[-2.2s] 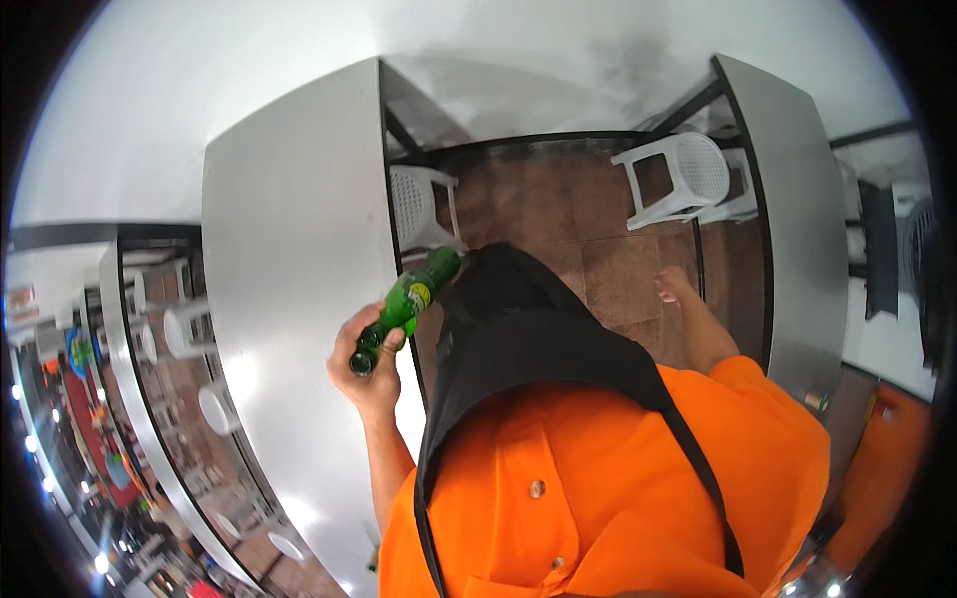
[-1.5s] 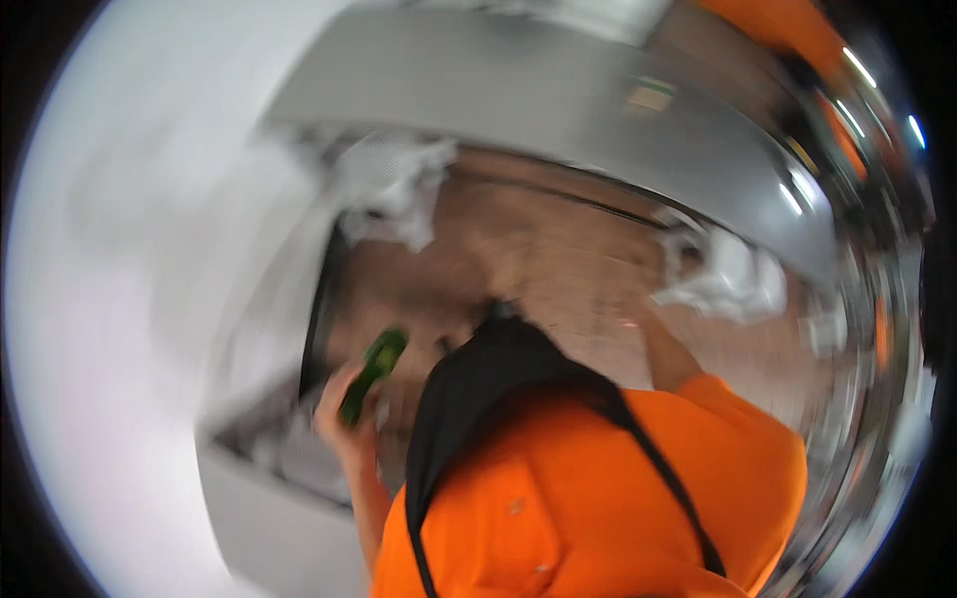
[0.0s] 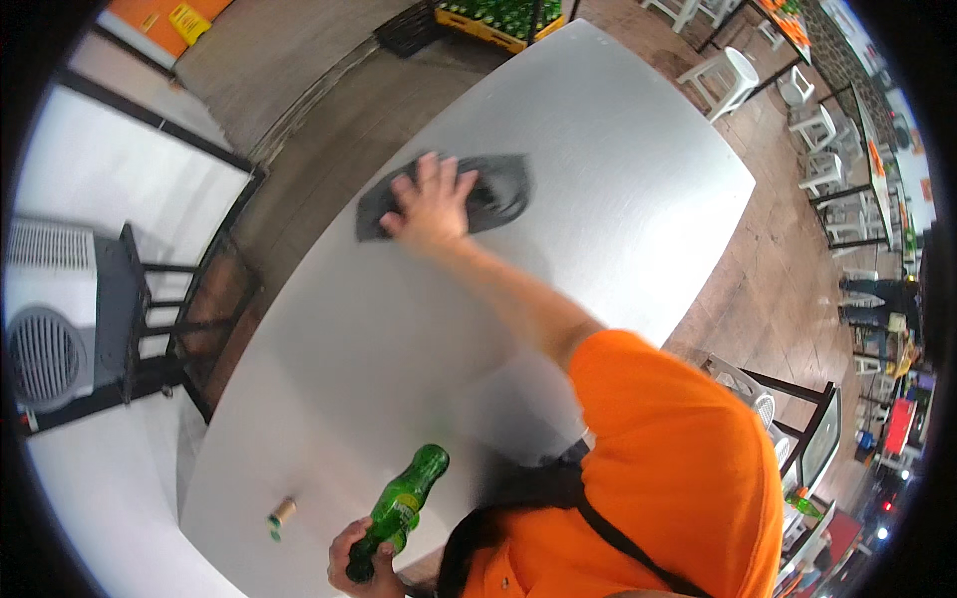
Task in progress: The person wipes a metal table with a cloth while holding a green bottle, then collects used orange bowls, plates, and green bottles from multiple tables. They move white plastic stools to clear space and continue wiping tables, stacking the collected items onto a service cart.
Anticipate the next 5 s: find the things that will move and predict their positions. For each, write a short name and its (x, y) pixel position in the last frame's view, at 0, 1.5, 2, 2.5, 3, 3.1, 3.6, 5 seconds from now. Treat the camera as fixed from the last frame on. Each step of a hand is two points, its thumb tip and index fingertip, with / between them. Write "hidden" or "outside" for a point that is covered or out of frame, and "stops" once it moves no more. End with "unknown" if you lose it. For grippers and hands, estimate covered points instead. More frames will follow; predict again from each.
dark green glass soda bottle: (399, 508) (415, 552) (408, 459) (406, 407) (407, 420) (407, 418) (404, 413) (406, 407)
dark gray cleaning cloth: (449, 196) (459, 199) (519, 91) (512, 92) (542, 85) (514, 95) (528, 91) (535, 76)
left hand: (383, 537)/(356, 522) (407, 579)/(377, 571) (394, 506)/(358, 496) (398, 451)/(363, 446) (399, 462)/(367, 456) (398, 456)/(369, 453) (394, 448)/(362, 446) (400, 444)/(368, 440)
right hand: (395, 215)/(404, 177) (441, 214)/(439, 196) (503, 99)/(508, 89) (496, 110)/(501, 99) (503, 97)/(514, 88) (496, 102)/(506, 91) (500, 104)/(509, 92) (509, 95)/(513, 79)

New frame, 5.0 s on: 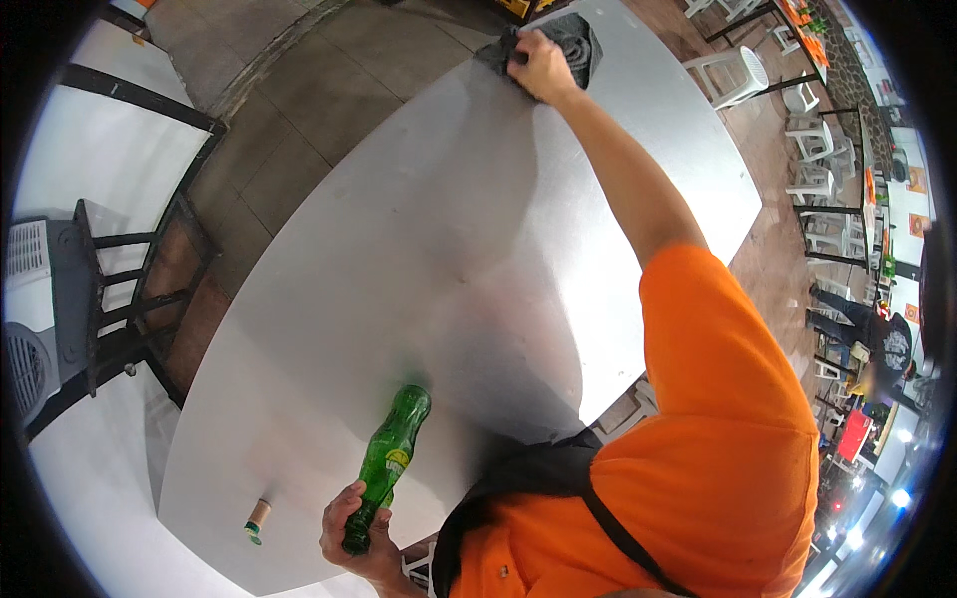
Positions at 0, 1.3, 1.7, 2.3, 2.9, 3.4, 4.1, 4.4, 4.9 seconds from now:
dark green glass soda bottle: (389, 463) (495, 558) (607, 519) (664, 469) (660, 489) (674, 470) (661, 474) stops
bright green glass soda bottle: hidden (505, 574) (626, 536) (680, 487) (679, 501) (692, 485) (679, 486) stops
dark gray cleaning cloth: (544, 54) (568, 353) (714, 159) (647, 308) (503, 73) (535, 105) (528, 39) (526, 40) (518, 46)
left hand: (388, 505)/(354, 499) (492, 592)/(460, 588) (609, 548)/(582, 554) (678, 506)/(646, 520) (677, 517)/(651, 531) (693, 504)/(662, 520) (677, 506)/(648, 519) stops
right hand: (506, 69)/(512, 51) (563, 372)/(550, 342) (699, 152)/(714, 129) (656, 340)/(633, 326) (487, 134)/(469, 95) (543, 128)/(530, 111) (486, 55)/(483, 35) (487, 65)/(478, 34) (483, 72)/(476, 46)

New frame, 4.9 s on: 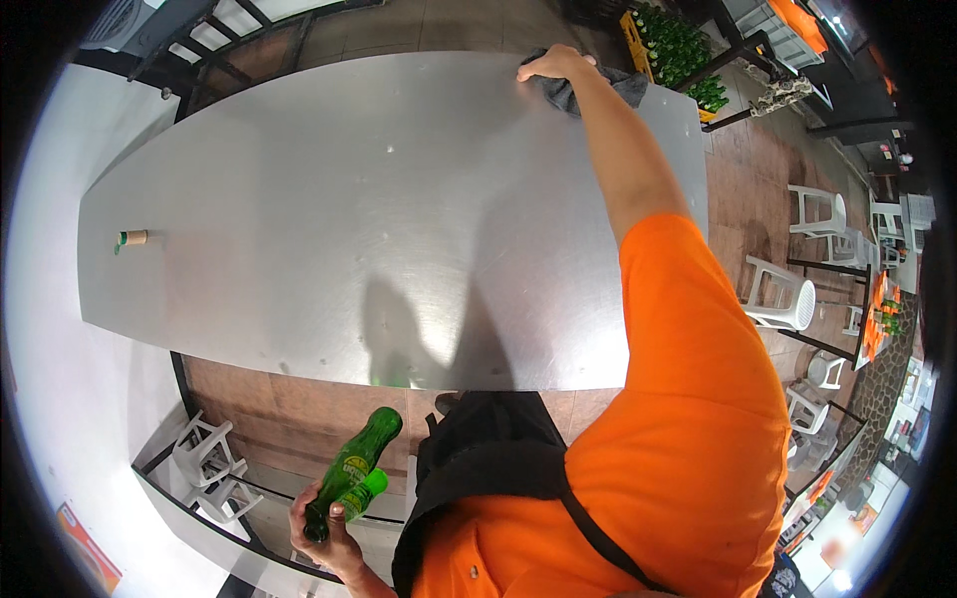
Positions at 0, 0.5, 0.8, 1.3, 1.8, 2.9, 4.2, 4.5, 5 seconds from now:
dark green glass soda bottle: (353, 466) (358, 470) (361, 474) (360, 470) (360, 470) (361, 467) (361, 474) (363, 468) (372, 451)
bright green glass soda bottle: (359, 495) (366, 497) (369, 501) (368, 498) (369, 495) (367, 495) (367, 501) (370, 494) (377, 479)
dark gray cleaning cloth: (580, 85) (577, 83) (572, 83) (570, 84) (573, 83) (580, 90) (575, 95) (598, 85) (468, 98)
left hand: (339, 502)/(315, 490) (347, 505)/(323, 494) (350, 506)/(326, 496) (349, 505)/(324, 494) (349, 505)/(322, 493) (345, 502)/(324, 491) (346, 510)/(323, 499) (348, 502)/(327, 493) (350, 478)/(331, 468)
right hand: (532, 80)/(552, 65) (533, 77)/(542, 61) (522, 74)/(541, 65) (524, 74)/(543, 59) (522, 72)/(539, 54) (555, 89)/(550, 77) (531, 79)/(538, 81) (556, 73)/(563, 76) (437, 105)/(440, 81)

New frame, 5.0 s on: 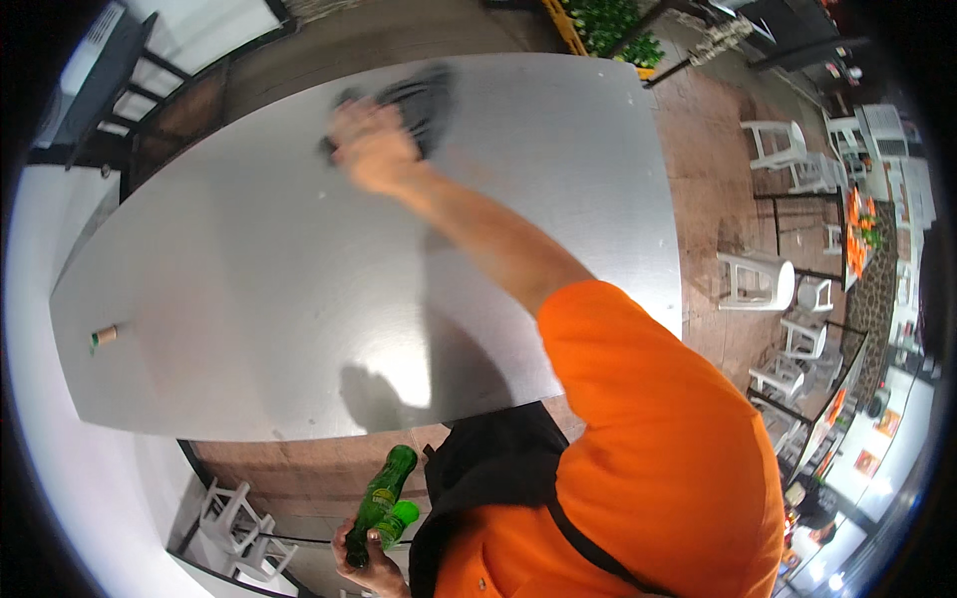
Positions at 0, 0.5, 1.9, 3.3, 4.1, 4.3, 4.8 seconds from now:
dark green glass soda bottle: (380, 499) (363, 500) (206, 519) (126, 444) (169, 517) stops
bright green glass soda bottle: (392, 525) (368, 520) (219, 536) (131, 461) (153, 498) (158, 505) (170, 522)
dark gray cleaning cloth: (395, 117) (649, 206) (146, 227) (210, 333) (85, 351) (95, 394) (168, 503)
left hand: (366, 531)/(346, 524) (353, 525)/(337, 518) (207, 527)/(202, 526) (126, 456)/(123, 454) (168, 514)/(168, 519) (178, 526)/(179, 531) (175, 524)/(179, 528)
right hand: (364, 132)/(363, 105) (636, 219)/(656, 198) (145, 241)/(137, 217) (208, 325)/(203, 301) (88, 361)/(83, 357) (97, 400)/(96, 400) (161, 501)/(165, 503)

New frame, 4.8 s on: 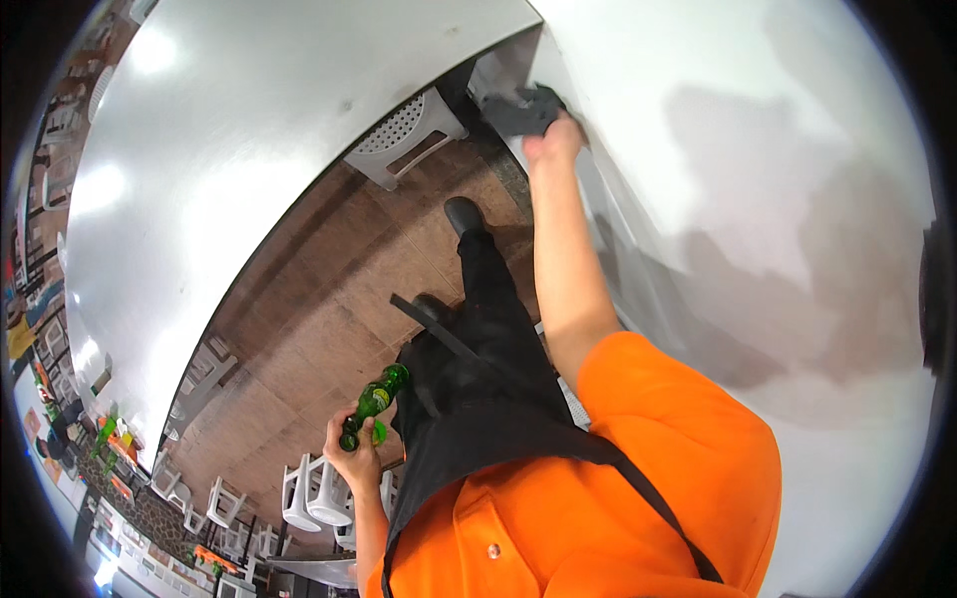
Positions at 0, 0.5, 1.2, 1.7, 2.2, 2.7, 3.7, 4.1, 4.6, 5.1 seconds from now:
dark green glass soda bottle: (374, 402) (369, 353) (372, 385) (372, 381) (373, 380) (375, 385) (370, 382) (374, 379) (373, 386) (360, 374)
bright green glass soda bottle: (377, 432) (376, 424) (374, 412) (375, 409) (376, 407) (378, 411) (374, 408) (376, 407) (374, 410) hidden
dark gray cleaning cloth: (522, 111) (500, 102) (510, 117) (500, 110) (494, 96) (487, 107) (499, 106) (530, 111) stops
left hand: (365, 417)/(352, 409) (360, 383)/(342, 377) (363, 413)/(345, 406) (364, 409)/(345, 401) (364, 409)/(346, 403) (366, 413)/(347, 407) (359, 409)/(340, 403) (363, 407)/(344, 402) (367, 414)/(349, 404) (359, 403)/(339, 394)
right hand: (548, 108)/(539, 96) (532, 90)/(526, 81) (535, 111)/(525, 96) (531, 108)/(524, 96) (526, 89)/(514, 75) (522, 106)/(516, 95) (517, 95)/(512, 83) (560, 102)/(541, 84) (543, 100)/(528, 84) (539, 108)/(526, 97)

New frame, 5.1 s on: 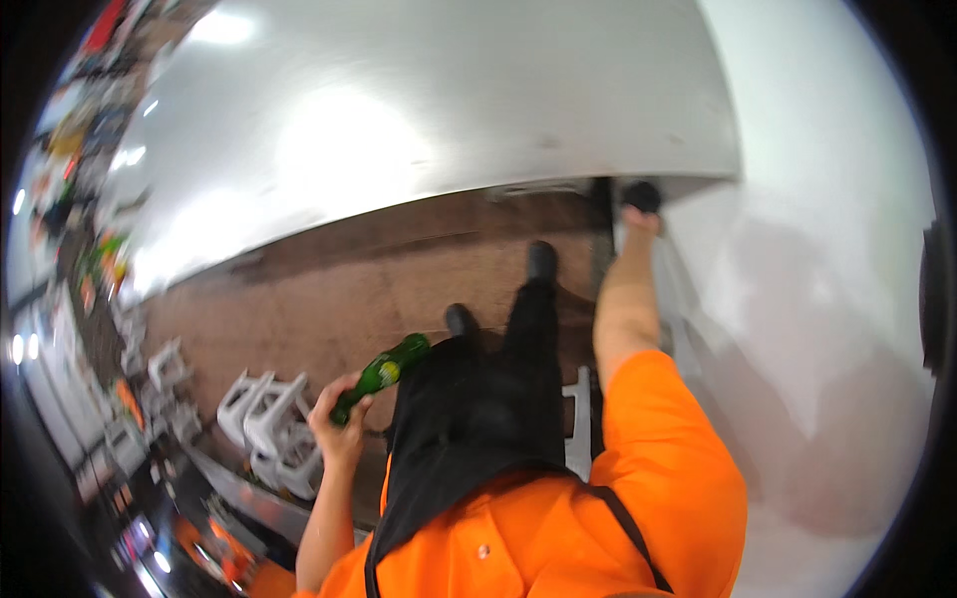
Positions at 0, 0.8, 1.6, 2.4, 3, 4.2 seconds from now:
dark green glass soda bottle: (381, 374) (290, 386) (199, 397) (104, 320) (123, 251) (126, 250)
bright green glass soda bottle: hidden hidden (166, 421) (88, 353) (97, 299) (85, 326)
dark gray cleaning cloth: (641, 197) (364, 235) (163, 324) (130, 283) stops
left hand: (366, 399)/(353, 381) (249, 424)/(240, 423) (163, 414)/(162, 416) (83, 346)/(80, 344) (92, 285)/(89, 281) (83, 320)/(81, 316)
right hand: (654, 205)/(647, 189) (292, 266)/(295, 270) (121, 348)/(127, 352) (100, 306)/(94, 299) (101, 236)/(100, 227) (110, 306)/(108, 303)

